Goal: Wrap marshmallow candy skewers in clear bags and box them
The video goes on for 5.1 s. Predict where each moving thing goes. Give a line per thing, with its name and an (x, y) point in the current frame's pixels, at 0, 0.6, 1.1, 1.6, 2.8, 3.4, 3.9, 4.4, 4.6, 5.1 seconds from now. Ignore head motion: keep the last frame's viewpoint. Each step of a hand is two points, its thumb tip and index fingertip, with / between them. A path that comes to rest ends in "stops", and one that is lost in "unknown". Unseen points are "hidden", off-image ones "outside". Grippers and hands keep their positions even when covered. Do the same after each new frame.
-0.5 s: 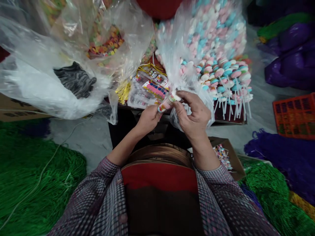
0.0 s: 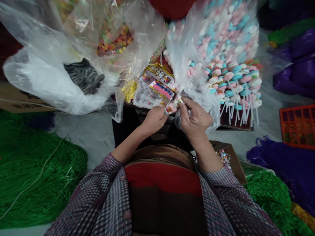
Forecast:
marshmallow skewer in clear wrapper: (173, 106) (172, 105) (176, 104) (162, 83) (173, 102) (182, 106) (168, 96) (133, 86) (130, 86) (153, 84)
left hand: (172, 111)/(167, 119) (171, 110)/(166, 115) (175, 114)/(171, 113) unknown
right hand: (178, 103)/(175, 99) (183, 100)/(177, 96) (186, 98)/(180, 86) (166, 113)/(163, 113) (180, 113)/(181, 97) (176, 106)/(178, 101) (160, 93)/(165, 94) (155, 73)/(154, 74) (157, 70)/(157, 72) (154, 95)/(157, 100)

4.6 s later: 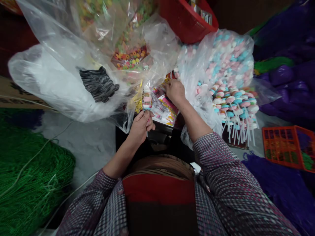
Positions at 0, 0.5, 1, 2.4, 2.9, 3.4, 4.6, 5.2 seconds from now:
marshmallow skewer in clear wrapper: (147, 99) (167, 99) (175, 100) (184, 106) (182, 104) (181, 104) hidden hidden
gold twist tie: hidden (167, 110) (170, 112) (178, 117) (175, 117) hidden hidden hidden
clear printed candy wrapper: hidden hidden hidden hidden hidden hidden (167, 100) (183, 103)
left hand: (151, 108)/(152, 116) (167, 108)/(162, 117) (171, 107)/(168, 119) (178, 110)/(176, 125) (177, 113)/(175, 116) (169, 97)/(179, 122) (168, 94)/(162, 94) (181, 102)/(176, 107)
right hand: (167, 83)/(166, 85) (169, 110)/(169, 115) (175, 116)/(173, 116) (178, 115)/(176, 121) (175, 117)/(177, 122) (183, 116)/(182, 119) unknown

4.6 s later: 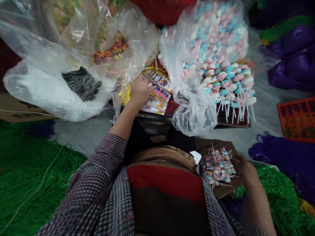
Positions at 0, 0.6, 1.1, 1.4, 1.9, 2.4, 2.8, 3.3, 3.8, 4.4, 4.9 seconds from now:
clear printed candy wrapper: (155, 90) (165, 89) (172, 110) (176, 114) (173, 112) (176, 112) (175, 110) (166, 102) (156, 104) (154, 105) (166, 107)
pastel marshmallow skewer: hidden hidden hidden hidden hidden hidden hidden hidden hidden (209, 85) (199, 99)
left hand: (155, 84)/(150, 85) (162, 87)/(159, 94) (172, 100)/(171, 95) (176, 114)/(170, 115) (173, 109)/(162, 116) (173, 109)/(165, 117) (173, 107)/(165, 110) (166, 102)/(160, 105) (158, 98)/(156, 101) (154, 96)/(154, 98) (163, 105)/(159, 108)

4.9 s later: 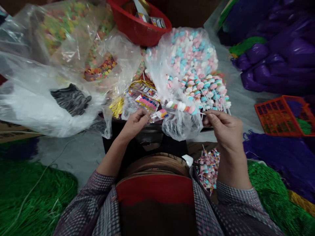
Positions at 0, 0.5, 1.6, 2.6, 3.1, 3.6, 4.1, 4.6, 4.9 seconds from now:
clear printed candy wrapper: (155, 117) (164, 113) (155, 119) (159, 140) (159, 139) (160, 132) (161, 121) (159, 122) (158, 121)
pastel marshmallow skewer: (183, 108) (161, 111) (151, 111) (162, 127) (161, 127) (158, 119) (156, 113) (169, 99) (174, 98)
pink and white marshmallow: hidden hidden hidden (164, 117) (164, 119) (159, 110) (151, 103) (165, 87) (172, 87)
left hand: (152, 115)/(149, 118) (162, 107)/(162, 109) (156, 115)/(156, 112) (163, 131)/(160, 136) (161, 130)/(158, 135) (161, 123)/(161, 124) (162, 116)/(163, 113) (160, 122)/(159, 123) (154, 121)/(152, 123)
right hand: (204, 114)/(201, 113) (173, 124)/(167, 119) (168, 73)/(168, 73) (165, 116)/(159, 114) (166, 120)/(159, 115) (171, 113)/(167, 102) (159, 125)/(159, 131) (164, 117)/(163, 119) (163, 117)/(167, 120)

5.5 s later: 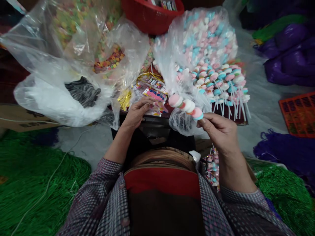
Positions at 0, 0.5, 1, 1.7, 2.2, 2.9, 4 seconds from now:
clear printed candy wrapper: (157, 107) (168, 111) (169, 109) (161, 106) (162, 108) (164, 107) (171, 115)
pastel marshmallow skewer: (188, 107) (175, 88) (180, 89) (193, 109) (191, 114) (195, 112) (179, 96)
pink and white marshmallow: (175, 100) (167, 78) (175, 77) (180, 104) (179, 111) (183, 108) (172, 84)
left hand: (151, 104)/(153, 104) (161, 108)/(163, 108) (161, 107)/(162, 109) (154, 104)/(155, 105) (157, 106)/(158, 106) (157, 106)/(158, 106) (166, 110)/(166, 111)
right hand: (199, 119)/(196, 120) (175, 108)/(175, 111) (178, 106)/(176, 107) (210, 120)/(206, 121) (209, 120)/(205, 122) (209, 121)/(206, 123) (183, 116)/(181, 117)

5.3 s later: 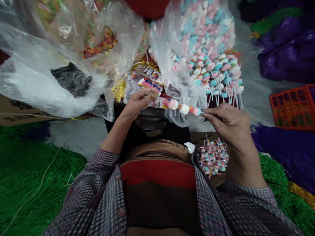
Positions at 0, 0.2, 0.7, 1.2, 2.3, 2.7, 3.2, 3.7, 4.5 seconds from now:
clear printed candy wrapper: (157, 102) (160, 102) (162, 103) (161, 91) (148, 72) (147, 84) (147, 84) (143, 82) (138, 86)
pastel marshmallow skewer: (184, 108) (183, 106) (180, 108) (181, 100) (167, 93) (161, 97) (161, 97) (157, 101) (155, 102)
pink and white marshmallow: (173, 104) (171, 104) (167, 105) (169, 95) (159, 84) (152, 89) (155, 90) (151, 94) (146, 95)
left hand: (154, 96)/(154, 98) (156, 97)/(155, 100) (158, 97)/(157, 101) (144, 75)/(156, 79) (157, 79)/(164, 75) (150, 74)/(160, 77) (154, 78)/(161, 84) (153, 79)/(161, 78) (137, 75)/(146, 72)
right hand: (201, 113)/(197, 114) (199, 113)/(195, 112) (197, 113)/(195, 114) (192, 111)/(193, 112) (172, 109)/(173, 109) (173, 111)/(171, 113) (171, 110)/(166, 114) (165, 113)/(164, 114) (166, 114)/(164, 116)

